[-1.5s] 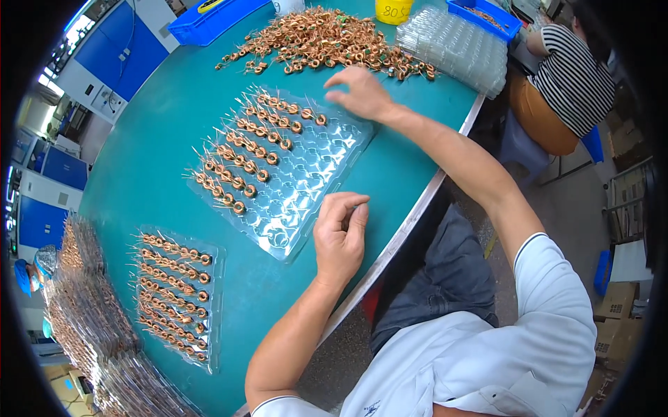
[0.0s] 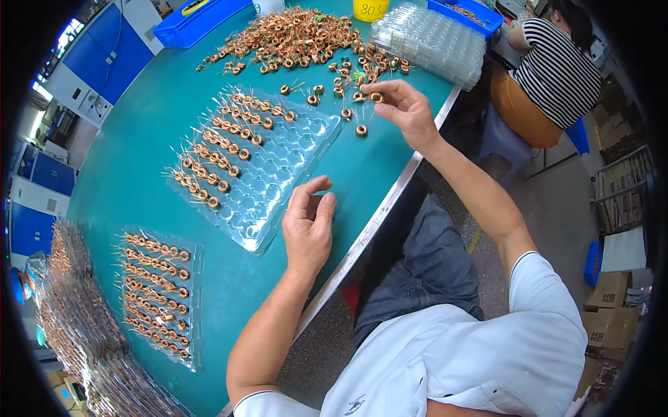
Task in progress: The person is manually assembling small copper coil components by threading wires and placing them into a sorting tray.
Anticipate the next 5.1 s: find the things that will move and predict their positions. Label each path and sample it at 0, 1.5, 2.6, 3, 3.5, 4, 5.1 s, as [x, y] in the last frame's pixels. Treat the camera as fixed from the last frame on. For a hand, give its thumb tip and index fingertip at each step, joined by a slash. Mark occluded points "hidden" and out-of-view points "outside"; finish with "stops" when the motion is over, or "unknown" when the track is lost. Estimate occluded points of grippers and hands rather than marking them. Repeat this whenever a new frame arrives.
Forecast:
copper coil with wire leads: [376, 97] [366, 199] [358, 196] [364, 197] [361, 210] [383, 181] [371, 214]
left hand: [331, 196]/[326, 181] [345, 216]/[352, 207] [339, 203]/[344, 203] [347, 203]/[346, 198] [343, 205]/[340, 210] [326, 197]/[324, 186] [348, 210]/[343, 212]
right hand: [376, 107]/[371, 87] [371, 205]/[358, 192] [357, 207]/[354, 192] [362, 208]/[361, 194] [364, 219]/[359, 207] [381, 186]/[377, 181] [366, 224]/[367, 206]

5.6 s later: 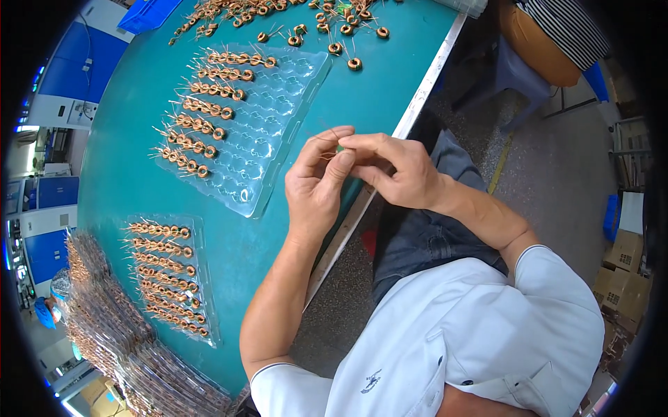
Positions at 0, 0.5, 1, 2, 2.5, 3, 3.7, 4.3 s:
copper coil with wire leads: [342, 150] [354, 160] [336, 146] [260, 78] stops
copper coil with wire leads: [355, 65] [355, 65] [355, 65] [355, 65] [365, 128] [368, 140] [362, 140] [359, 139]
left hand: [352, 153]/[351, 136] [366, 166]/[361, 156] [348, 144]/[343, 137] [338, 145]/[338, 135] [338, 140]/[333, 126] [346, 152]/[345, 154] [339, 147]/[346, 147] [334, 142]/[340, 143]
right hand: [355, 168]/[350, 142] [354, 147]/[347, 142] [342, 136]/[339, 137] [346, 66]/[347, 48] [360, 130]/[351, 122] [365, 143]/[362, 138] [362, 151]/[349, 135] [358, 146]/[352, 132]

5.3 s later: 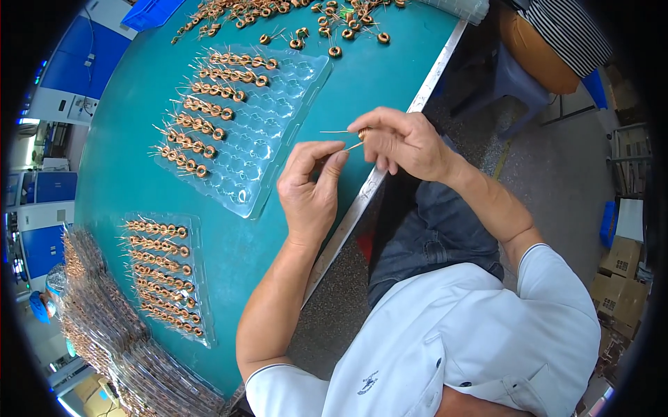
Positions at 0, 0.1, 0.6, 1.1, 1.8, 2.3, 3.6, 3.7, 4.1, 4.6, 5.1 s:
copper coil with wire leads: [365, 134] [368, 138] [370, 158] [358, 157] [354, 163] [323, 141] [251, 100] stops
copper coil with wire leads: [335, 51] [335, 51] [335, 51] [335, 51] [335, 51] [335, 51] [335, 51] [336, 50] [350, 92] [356, 149] [363, 138]
left hand: [343, 154]/[338, 146] [344, 154]/[339, 148] [340, 156]/[337, 157] [358, 155]/[351, 143] [363, 168]/[351, 164] [334, 146]/[326, 143] [326, 145]/[316, 128] [328, 145]/[319, 129] [321, 142]/[312, 124] [338, 145]/[340, 137] [336, 152]/[343, 152]
right hand: [365, 138]/[351, 129] [364, 148]/[353, 125] [363, 171]/[361, 150] [353, 165]/[357, 143] [349, 144]/[352, 143] [345, 110]/[338, 96] [333, 59]/[331, 41] [334, 59]/[332, 43] [356, 86]/[345, 89] [361, 154]/[349, 144] [364, 138]/[355, 129]

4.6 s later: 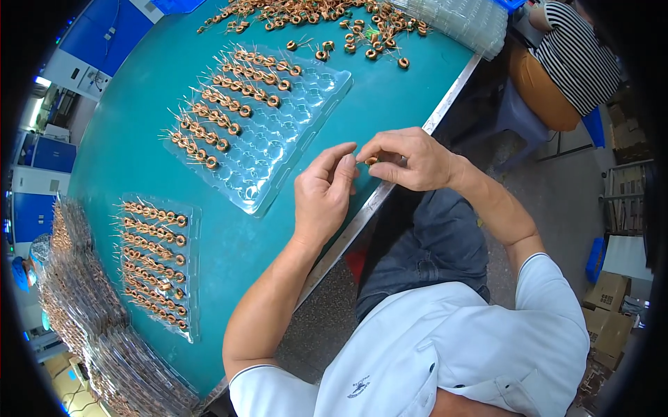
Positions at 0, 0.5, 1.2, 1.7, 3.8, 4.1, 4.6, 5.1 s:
copper coil with wire leads: [372, 162] [380, 152] [376, 147] [379, 150] [382, 154] [379, 170] [373, 163] [358, 163]
left hand: [353, 156]/[355, 150] [350, 163]/[356, 164] [364, 165]/[364, 153] [355, 163]/[355, 161] [360, 168]/[357, 162] [354, 169]/[349, 170] [372, 167]/[364, 144] [366, 169]/[362, 153]
right hand: [374, 168]/[363, 157] [379, 154]/[372, 144] [383, 149]/[367, 137] [377, 157]/[374, 144] [376, 168]/[374, 150] [374, 182]/[374, 163] [365, 174]/[377, 155] [376, 146]/[373, 136]

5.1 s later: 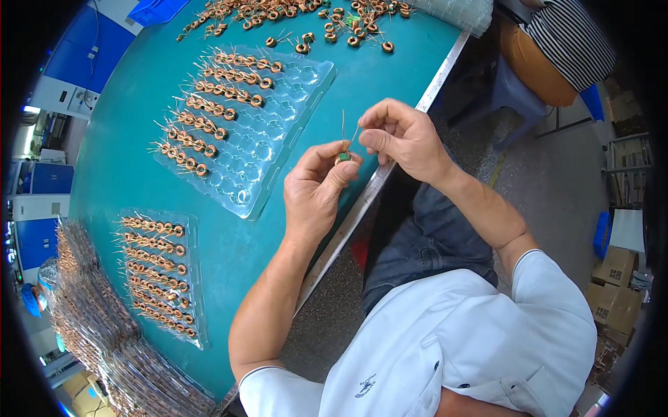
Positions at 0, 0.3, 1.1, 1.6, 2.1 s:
copper coil with wire leads: [343, 157] [351, 163] [327, 152] [331, 152] [325, 150]
left hand: [354, 162]/[349, 145] [361, 169]/[356, 154] [335, 151]/[330, 144] [336, 153]/[332, 146] [319, 148]/[319, 140]
right hand: [363, 136]/[360, 126] [355, 144]/[356, 141] [384, 104]/[378, 100] [338, 142]/[339, 137] [332, 159]/[330, 143]

